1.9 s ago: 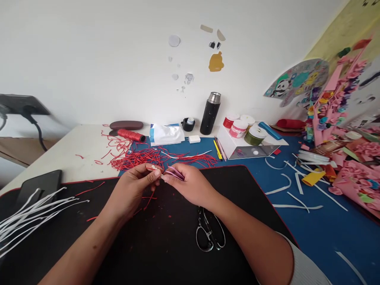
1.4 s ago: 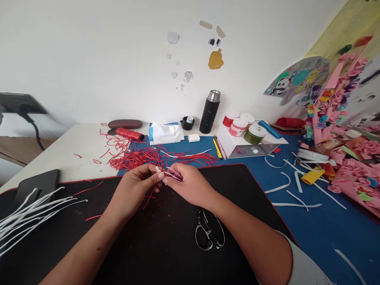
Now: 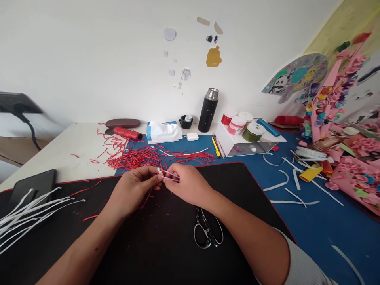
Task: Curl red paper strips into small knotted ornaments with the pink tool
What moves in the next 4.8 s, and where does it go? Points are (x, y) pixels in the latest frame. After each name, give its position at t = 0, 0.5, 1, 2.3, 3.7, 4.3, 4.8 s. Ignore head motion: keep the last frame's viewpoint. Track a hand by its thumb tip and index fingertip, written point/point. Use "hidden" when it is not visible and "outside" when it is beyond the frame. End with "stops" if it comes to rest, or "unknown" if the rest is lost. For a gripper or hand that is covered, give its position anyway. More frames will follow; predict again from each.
pink curved tweezers: (171, 177) (173, 169) (175, 167) (179, 165) (171, 174) (168, 178) (167, 179)
small white knotted ornament with red string: (160, 172) (161, 174) (163, 177) (163, 179) (157, 171) (151, 168) (149, 166)
left hand: (170, 176)/(164, 177) (166, 174)/(162, 175) (168, 176)/(165, 176) (164, 176)/(162, 178) (161, 169)/(161, 175) (157, 168)/(157, 171) (154, 167)/(155, 168)
right hand: (164, 181)/(169, 182) (162, 173)/(168, 174) (165, 169)/(170, 173) (168, 165)/(174, 170) (159, 177)/(171, 183) (161, 184)/(168, 185) (157, 188)/(160, 183)

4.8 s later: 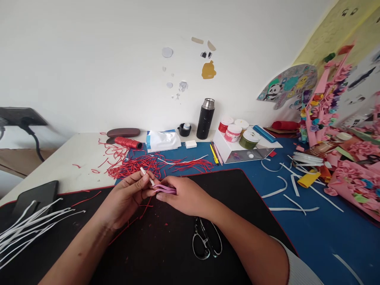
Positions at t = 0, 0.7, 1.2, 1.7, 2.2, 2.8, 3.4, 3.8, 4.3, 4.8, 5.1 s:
pink curved tweezers: (166, 188) (165, 184) (167, 182) (168, 181) (167, 182) (171, 174) (169, 184) (171, 181) (172, 187) (171, 191) (172, 192)
left hand: (152, 177)/(153, 178) (144, 170)/(144, 171) (154, 172)/(155, 177) (162, 177)/(159, 183) (162, 178)/(160, 186) (160, 178)/(159, 181) (150, 169)/(150, 174) (150, 171)/(151, 176) (152, 175)/(152, 181) (154, 177)/(155, 183) (154, 177)/(155, 185)
right hand: (156, 197)/(159, 192) (160, 189)/(164, 195) (166, 179)/(162, 183) (168, 176)/(165, 182) (162, 177)/(163, 182) (161, 179)/(165, 183) (162, 195)/(168, 193) (159, 186)/(160, 185) (157, 186)/(156, 183) (155, 190)/(154, 183) (156, 191)/(154, 187)

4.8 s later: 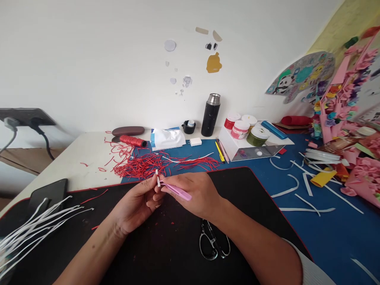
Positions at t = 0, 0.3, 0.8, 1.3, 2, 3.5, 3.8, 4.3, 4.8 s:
pink curved tweezers: (177, 191) (178, 192) (178, 191) (178, 182) (177, 178) (165, 189) (172, 206) (176, 216) (178, 216)
small white knotted ornament with red string: (158, 179) (158, 179) (158, 180) (159, 179) (162, 185) (153, 179) (154, 181) (158, 185) (156, 187)
left hand: (159, 176)/(161, 183) (160, 176)/(161, 184) (159, 176)/(161, 184) (162, 178)/(163, 187) (169, 192)/(166, 196) (158, 182)/(160, 182) (158, 185)/(161, 185) (163, 188)/(165, 189) (164, 193)/(168, 189)
right hand: (161, 190)/(160, 182) (161, 190)/(160, 187) (160, 193)/(160, 188) (162, 186)/(161, 191) (159, 192)/(170, 198) (164, 191)/(163, 197) (161, 197)/(163, 206) (160, 204)/(166, 210) (157, 200)/(166, 211)

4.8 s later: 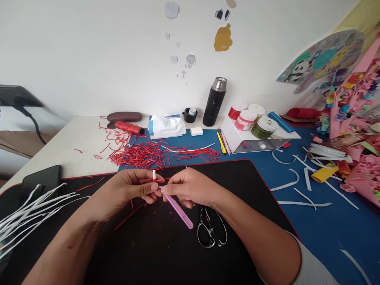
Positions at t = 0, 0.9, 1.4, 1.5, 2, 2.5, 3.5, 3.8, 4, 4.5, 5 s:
pink curved tweezers: (177, 208) (170, 185) (173, 173) (174, 171) (175, 169) (168, 166) (162, 176) (163, 177) (163, 178) (164, 182) (170, 201)
small white knotted ornament with red string: (154, 178) (153, 168) (156, 172) (157, 172) (160, 180) (156, 178) (152, 171) (153, 171) (154, 172) (155, 174) (154, 177)
left hand: (163, 185)/(166, 180) (163, 177)/(160, 174) (161, 176)/(160, 176) (163, 177)/(161, 177) (167, 187)/(165, 192) (165, 182)/(162, 188) (155, 175)/(161, 171) (158, 172)/(161, 173) (160, 175)/(161, 178) (160, 173)/(161, 182) (163, 176)/(162, 190)
right hand: (155, 192)/(164, 202) (164, 181)/(156, 179) (163, 178)/(161, 182) (163, 179)/(163, 183) (162, 183)/(169, 190) (159, 179)/(166, 186) (166, 177)/(164, 177) (167, 179)/(166, 182) (167, 180)/(169, 186) (166, 183)/(170, 190) (162, 194)/(170, 204)

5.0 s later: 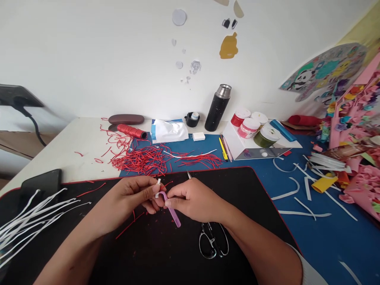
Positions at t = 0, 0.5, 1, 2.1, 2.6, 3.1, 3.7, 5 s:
pink curved tweezers: (172, 211) (172, 211) (172, 212) (178, 197) (176, 188) (172, 179) (176, 189) (176, 189)
small white knotted ornament with red string: (158, 188) (157, 185) (157, 185) (145, 174) (154, 177) (163, 182) (166, 180) (167, 183)
left hand: (167, 188)/(165, 200) (165, 191)/(164, 202) (166, 190)/(165, 200) (152, 176)/(153, 175) (160, 176)/(155, 181) (169, 181)/(162, 183) (167, 178)/(167, 179) (174, 184)/(169, 184)
right hand: (165, 204)/(172, 213) (162, 207)/(165, 212) (158, 206)/(166, 211) (170, 189)/(171, 196) (171, 181)/(171, 182) (166, 186)/(166, 188) (168, 183)/(169, 188) (169, 184)/(172, 190)

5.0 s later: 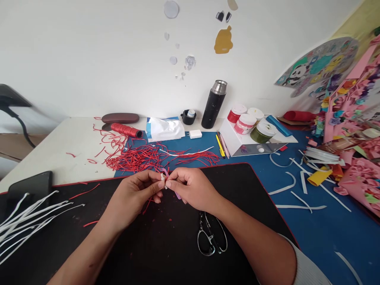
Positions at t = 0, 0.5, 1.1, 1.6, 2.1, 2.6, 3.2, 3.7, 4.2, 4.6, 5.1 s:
small white knotted ornament with red string: (164, 181) (160, 175) (163, 177) (163, 176) (161, 174) (161, 175) (163, 176) (163, 178) (166, 178) (165, 178) (164, 181)
left hand: (170, 182)/(165, 183) (165, 176)/(159, 175) (169, 178)/(161, 179) (169, 176)/(161, 177) (164, 176)/(159, 175) (164, 178)/(160, 176) (164, 178)/(163, 174) (164, 177)/(160, 174) (167, 179)/(163, 176) (166, 179)/(163, 176) (161, 180)/(159, 180)
right hand: (166, 183)/(169, 188) (164, 176)/(165, 180) (166, 177)/(169, 184) (168, 176)/(170, 181) (167, 175)/(167, 178) (166, 175)/(167, 178) (168, 176)/(170, 181) (167, 178)/(166, 182) (168, 179)/(172, 184) (169, 180)/(171, 185) (166, 172)/(167, 181)

